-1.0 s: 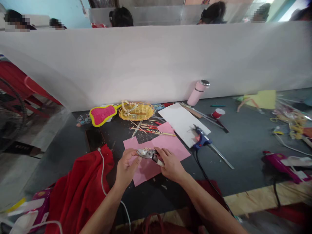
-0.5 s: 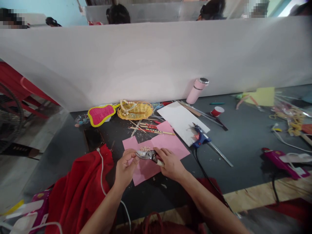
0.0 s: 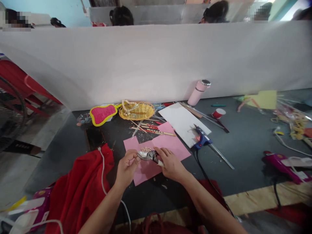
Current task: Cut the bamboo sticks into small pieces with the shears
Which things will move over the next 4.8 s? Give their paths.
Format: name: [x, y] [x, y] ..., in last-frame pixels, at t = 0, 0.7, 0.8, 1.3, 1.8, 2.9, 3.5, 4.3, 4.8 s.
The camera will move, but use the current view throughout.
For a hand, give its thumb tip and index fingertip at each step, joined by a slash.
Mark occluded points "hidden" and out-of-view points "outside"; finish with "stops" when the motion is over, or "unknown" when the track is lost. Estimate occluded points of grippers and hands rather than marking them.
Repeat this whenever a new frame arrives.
metal pruning shears: [152, 155] [152, 155] [153, 154] [152, 155] [153, 156] [153, 155] [152, 156] [153, 155] [167, 141]
left hand: [139, 157]/[140, 162] [139, 155]/[142, 157] [140, 156]/[141, 154] [140, 157]/[142, 159] [140, 157]/[142, 160] [139, 157]/[141, 158] [139, 158]/[141, 162] [140, 158]/[143, 162] [135, 152]/[138, 155]
right hand: [160, 161]/[154, 149] [160, 161]/[154, 151] [160, 159]/[155, 149] [161, 162]/[155, 147] [160, 161]/[154, 151] [159, 159]/[154, 149] [160, 161]/[154, 150] [162, 159]/[155, 147] [172, 149]/[168, 142]

